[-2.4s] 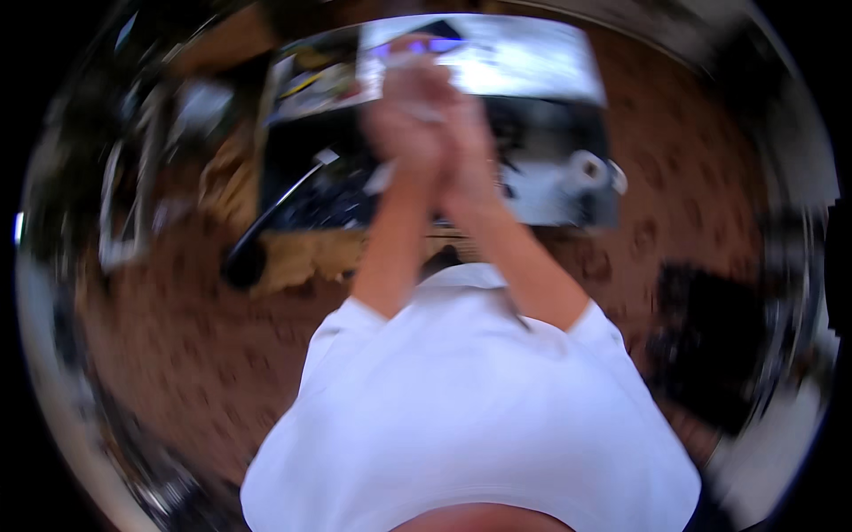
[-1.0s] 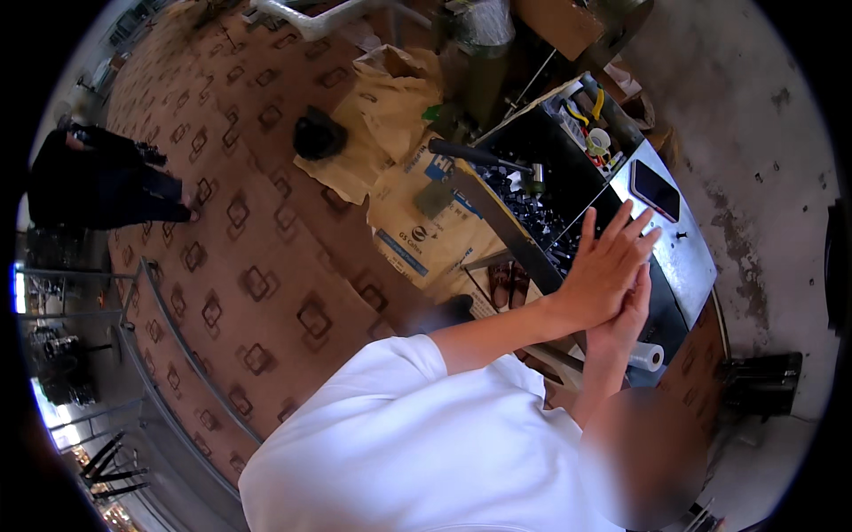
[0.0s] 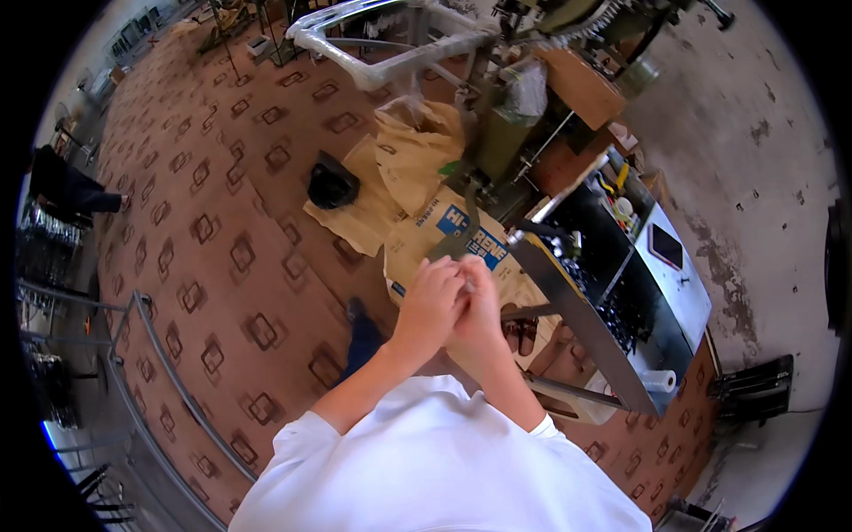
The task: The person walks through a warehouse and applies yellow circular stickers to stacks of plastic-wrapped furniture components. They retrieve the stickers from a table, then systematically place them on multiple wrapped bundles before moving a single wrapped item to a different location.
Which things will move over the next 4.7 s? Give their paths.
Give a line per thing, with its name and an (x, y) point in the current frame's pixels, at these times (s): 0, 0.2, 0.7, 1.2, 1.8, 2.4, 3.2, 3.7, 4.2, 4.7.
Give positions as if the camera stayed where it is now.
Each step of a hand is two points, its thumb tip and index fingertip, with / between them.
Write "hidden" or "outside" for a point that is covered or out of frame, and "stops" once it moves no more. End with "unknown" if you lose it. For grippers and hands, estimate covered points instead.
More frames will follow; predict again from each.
small crumpled plastic scrap: (467, 285) (433, 221) (381, 130) (452, 134) hidden hidden hidden hidden hidden hidden
left hand: (460, 300)/(463, 277) (385, 228)/(381, 212) (377, 125)/(378, 118) (397, 101)/(405, 98) (383, 103)/(389, 106) unknown
right hand: (467, 261)/(465, 261) (393, 189)/(382, 198) (404, 121)/(393, 133) (466, 123)/(450, 124) (449, 167)/(447, 167) unknown

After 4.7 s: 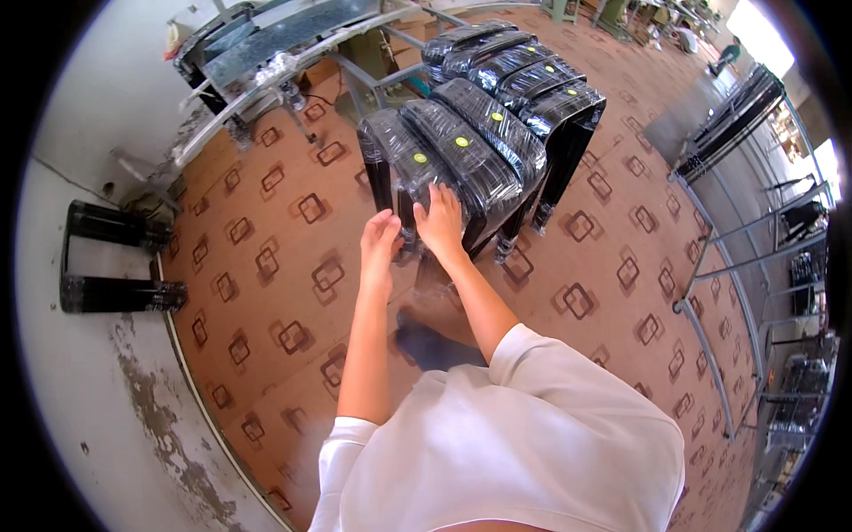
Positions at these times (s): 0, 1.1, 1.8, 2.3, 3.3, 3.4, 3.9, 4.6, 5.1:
plastic-wrapped bundle of black U-shaped frames: (410, 162) (357, 201) (423, 358) (604, 465) (757, 479) (760, 481) (760, 495) hidden hidden
left hand: (395, 218)/(392, 214) (357, 171)/(376, 176) (428, 277)/(456, 256) (636, 376)/(651, 398) (767, 457)/(765, 467) (768, 462)/(766, 472) unknown
right hand: (417, 206)/(434, 185) (381, 219)/(392, 236) (468, 398)/(460, 397) (626, 486)/(603, 491) (746, 502)/(737, 505) (748, 504)/(741, 507) unknown

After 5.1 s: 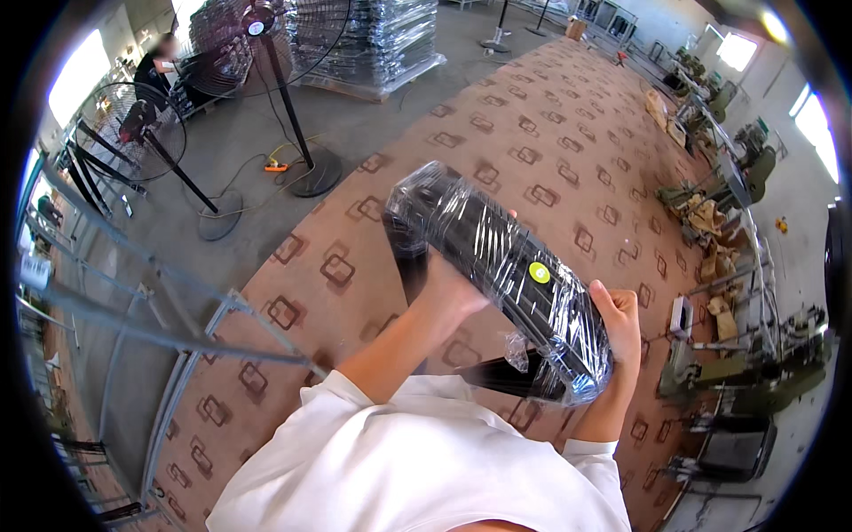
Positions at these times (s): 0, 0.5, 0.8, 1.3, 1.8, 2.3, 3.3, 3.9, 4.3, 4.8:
plastic-wrapped bundle of black U-shaped frames: (506, 270) (513, 91) (498, 55) (441, 21) (383, 8) (320, 7) (262, 8) (262, 6) (266, 4) (269, 2)
left hand: (460, 211)/(495, 207) (487, 71)/(501, 64) (473, 44)/(485, 38) (417, 19)/(425, 13) (362, 9)/(367, 4) (298, 13)/(302, 9) (249, 10)/(252, 9) (256, 8)/(258, 5) (260, 6)/(262, 4) (262, 5)/(265, 3)
right hand: (593, 283)/(596, 319) (563, 93)/(575, 108) (533, 51)/(543, 63) (463, 10)/(473, 18) outside/(407, 3) outside/(332, 3) (272, 2)/(277, 2) outside/(274, 1) outside outside

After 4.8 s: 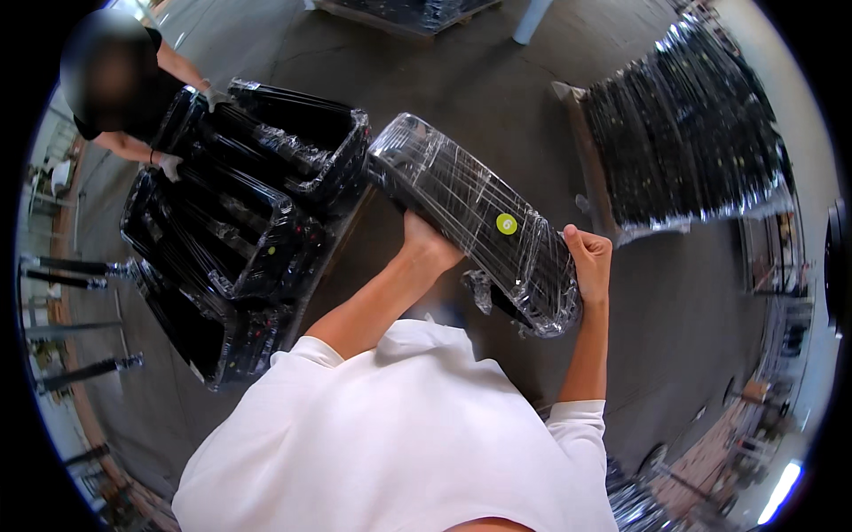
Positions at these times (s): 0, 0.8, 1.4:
plastic-wrapped bundle of black U-shaped frames: (479, 223) (517, 136) (503, 122)
left hand: (428, 182)/(461, 173) (487, 149)/(492, 131) (464, 156)/(449, 152)
right hand: (568, 224)/(578, 258) (543, 101)/(554, 107) (528, 79)/(531, 92)

